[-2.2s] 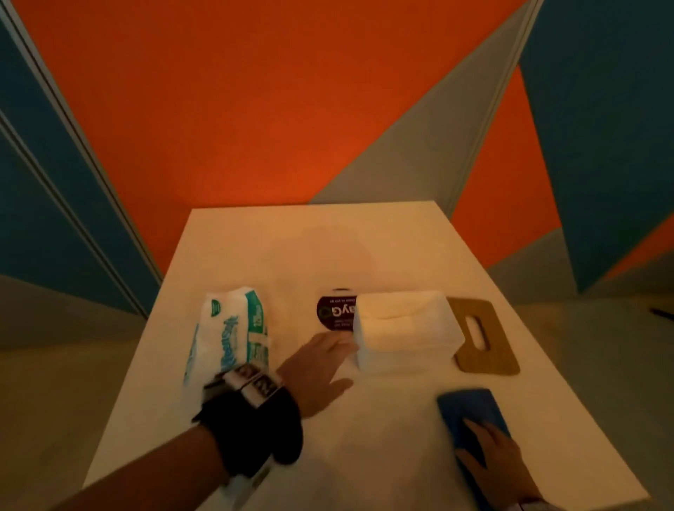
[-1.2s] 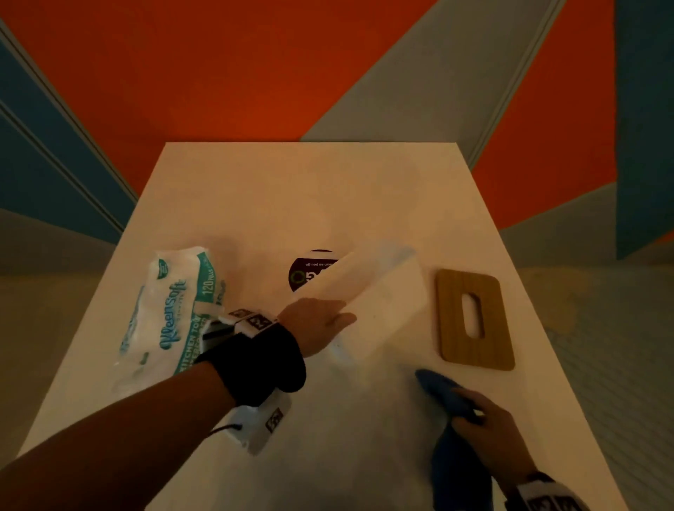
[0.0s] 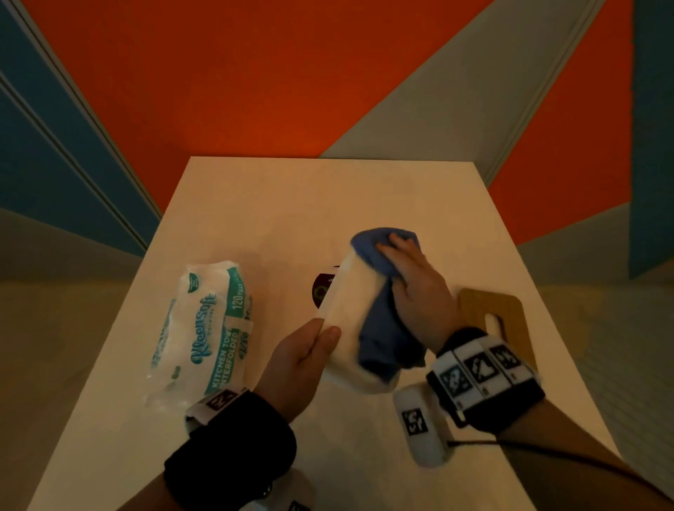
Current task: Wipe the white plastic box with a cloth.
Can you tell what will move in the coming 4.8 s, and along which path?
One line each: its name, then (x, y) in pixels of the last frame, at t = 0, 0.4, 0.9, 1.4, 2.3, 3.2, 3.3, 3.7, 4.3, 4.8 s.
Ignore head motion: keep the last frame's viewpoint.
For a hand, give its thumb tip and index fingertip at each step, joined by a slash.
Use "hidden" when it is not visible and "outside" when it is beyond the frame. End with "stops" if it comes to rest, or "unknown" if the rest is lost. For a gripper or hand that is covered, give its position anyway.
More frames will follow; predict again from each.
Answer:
white plastic box: (356, 314) (333, 301) (336, 304) (345, 285) (360, 322) (432, 303) (441, 301) (400, 344) (400, 297) (391, 295)
blue cloth: (385, 306) (344, 364) (360, 359) (382, 345) (408, 359) (409, 342) (409, 341) (406, 311) (418, 345) (420, 351)
left hand: (335, 321)/(329, 350) (300, 311)/(314, 332) (303, 306)/(319, 324) (319, 305)/(313, 334) (379, 296)/(389, 291) unknown
right hand: (392, 268)/(378, 240) (348, 385)/(330, 360) (378, 394)/(347, 366) (379, 330)/(357, 299) (411, 353)/(425, 303) unknown

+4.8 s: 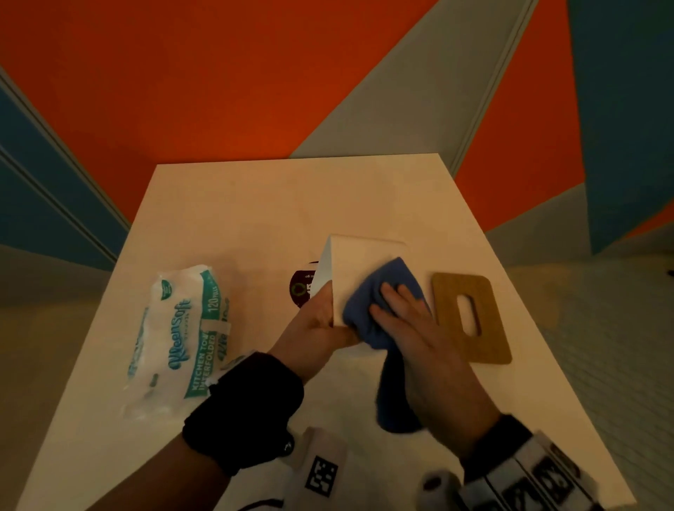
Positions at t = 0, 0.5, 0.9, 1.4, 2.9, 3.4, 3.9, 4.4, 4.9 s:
white plastic box: (356, 278) (358, 281) (359, 274) (364, 296) (349, 295) (337, 273) (355, 290) (373, 301) (357, 287)
blue cloth: (388, 329) (415, 359) (410, 331) (405, 307) (398, 287) (390, 286) (408, 366) (414, 378) (394, 334)
left hand: (378, 324)/(377, 269) (365, 318)/(365, 268) (359, 299)/(369, 262) (376, 304)/(382, 266) (373, 337)/(385, 320) (357, 335)/(370, 329) (370, 337)/(381, 310) (382, 328)/(388, 329) (353, 344)/(361, 338)
right hand: (377, 334)/(361, 302) (411, 332)/(408, 286) (412, 307)/(407, 261) (410, 325)/(405, 275) (405, 304)/(380, 257) (338, 339)/(308, 299) (421, 324)/(419, 285) (409, 365)/(395, 324) (403, 344)/(383, 295)

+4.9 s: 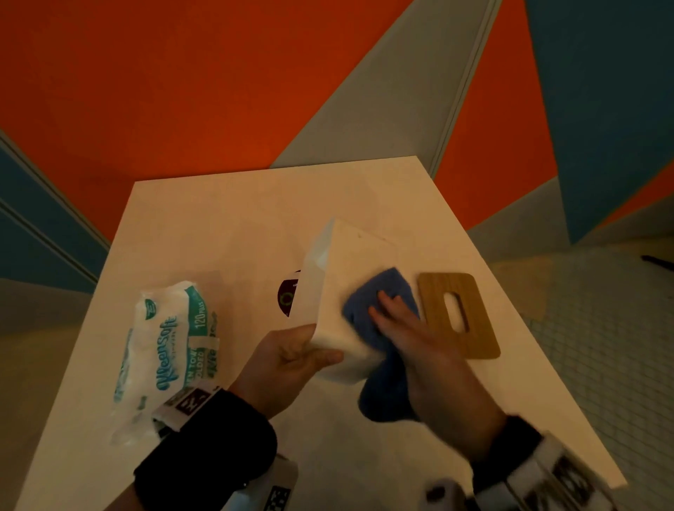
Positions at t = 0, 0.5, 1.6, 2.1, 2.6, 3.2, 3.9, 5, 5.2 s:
white plastic box: (342, 293) (338, 289) (368, 278) (361, 289) (354, 309) (353, 305) (362, 313) (320, 298) (316, 286)
blue cloth: (381, 337) (373, 315) (406, 350) (389, 322) (399, 299) (388, 275) (409, 303) (358, 309) (355, 316)
left hand: (342, 351)/(349, 344) (351, 362)/(353, 362) (357, 322)/(366, 315) (365, 358)/(379, 302) (349, 354)/(355, 313) (346, 342)/(350, 298) (351, 355)/(354, 307) (341, 359)/(350, 334) (352, 373)/(367, 343)
right hand: (391, 347)/(368, 299) (393, 360)/(350, 311) (405, 354)/(389, 297) (375, 369)/(359, 319) (402, 256)/(382, 215) (387, 260)/(370, 215) (410, 264)/(399, 223) (354, 322)/(327, 311) (369, 336)/(322, 327)

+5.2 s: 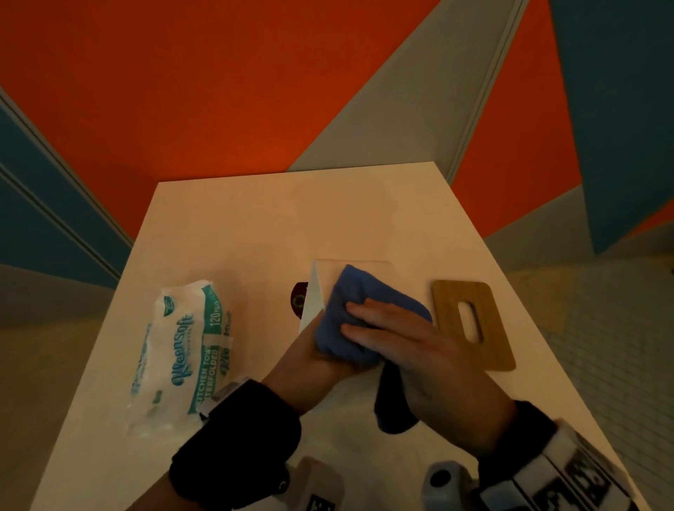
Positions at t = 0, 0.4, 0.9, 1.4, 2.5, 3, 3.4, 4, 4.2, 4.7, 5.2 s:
white plastic box: (329, 290) (340, 298) (346, 327) (347, 328) (345, 334) (355, 343) (354, 341) (352, 338) (356, 333) (359, 318) (351, 295)
blue cloth: (366, 321) (375, 334) (396, 348) (398, 334) (388, 332) (402, 347) (360, 295) (399, 337) (401, 344) (412, 316) (380, 356)
left hand: (362, 378)/(378, 348) (378, 357)/(378, 309) (377, 387)/(370, 328) (372, 374)/(374, 320) (361, 340)/(364, 302) (359, 333)/(365, 305) unknown
right hand: (380, 342)/(334, 330) (380, 358)/(350, 329) (390, 328)/(363, 287) (377, 273)/(349, 258) (389, 350)/(371, 306) (410, 340)/(393, 300) (360, 326)/(321, 294) (411, 350)/(387, 312) (411, 361)/(382, 325) (421, 315)/(390, 283) (382, 374)/(347, 350)

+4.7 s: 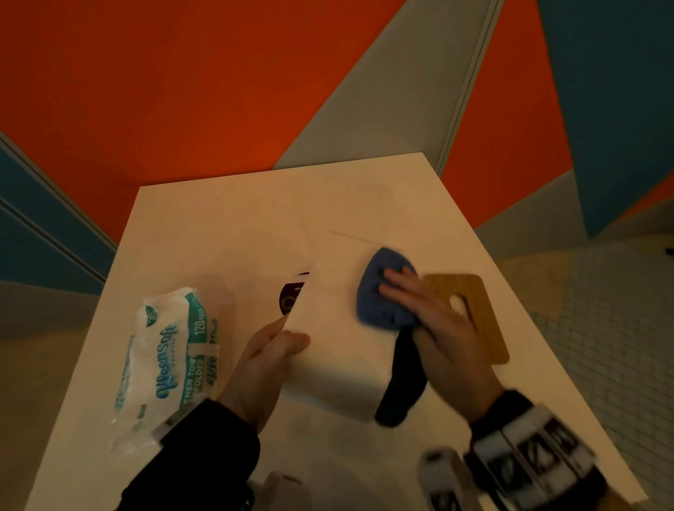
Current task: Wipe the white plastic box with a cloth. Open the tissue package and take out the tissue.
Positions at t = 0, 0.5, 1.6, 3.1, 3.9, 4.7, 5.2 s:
white plastic box: (339, 325) (331, 302) (336, 329) (374, 307) (386, 306) (385, 299) (385, 299)
blue cloth: (392, 321) (362, 368) (494, 383) (303, 402) stops
white and teal tissue package: (166, 363) (166, 363) (166, 363) (166, 363) (166, 363) (140, 362) (83, 352)
left hand: (306, 337)/(328, 322) (321, 343)/(337, 340) (307, 373)/(337, 351) (344, 338)/(349, 329) (315, 333)/(313, 305) (180, 379)/(189, 349) (163, 346)/(134, 317)
right hand: (404, 318)/(372, 285) (364, 383)/(329, 358) (508, 345)/(477, 313) (428, 299)/(427, 293) (439, 309)/(428, 283) (213, 346)/(219, 356) (142, 322)/(151, 332)

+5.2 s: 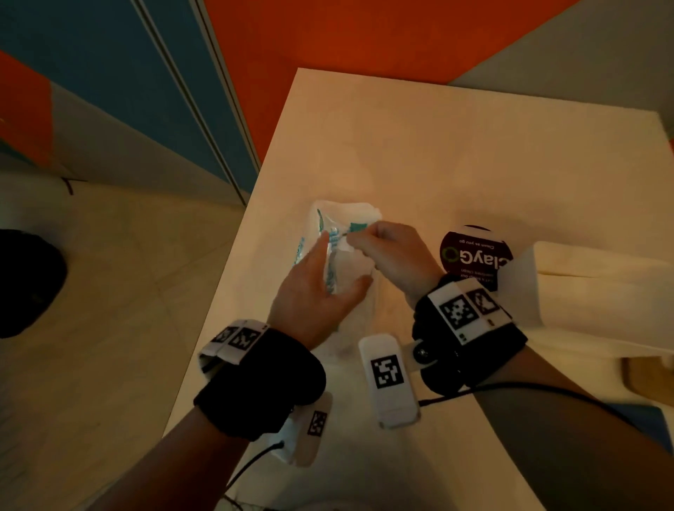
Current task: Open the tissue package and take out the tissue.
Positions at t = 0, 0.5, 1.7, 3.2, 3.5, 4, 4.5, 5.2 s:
white and teal tissue package: (337, 258) (266, 240) (252, 254) stops
stack of white tissues: hidden (329, 280) (332, 280) (331, 260) (332, 254) (331, 263) (351, 244) (357, 232)
left hand: (372, 270)/(331, 223) (259, 261)/(255, 239) (279, 292)/(287, 275) (318, 286)/(322, 248) (322, 248)/(308, 227) (324, 261)/(308, 226) (328, 288)/(320, 259) (239, 258)/(286, 251)
right hand: (348, 234)/(368, 251) (348, 246)/(347, 215) (349, 198)/(348, 203) (342, 249)/(376, 214) (341, 245)/(376, 204) (344, 252)/(345, 227) (380, 222)/(379, 198) (390, 212)/(384, 211)

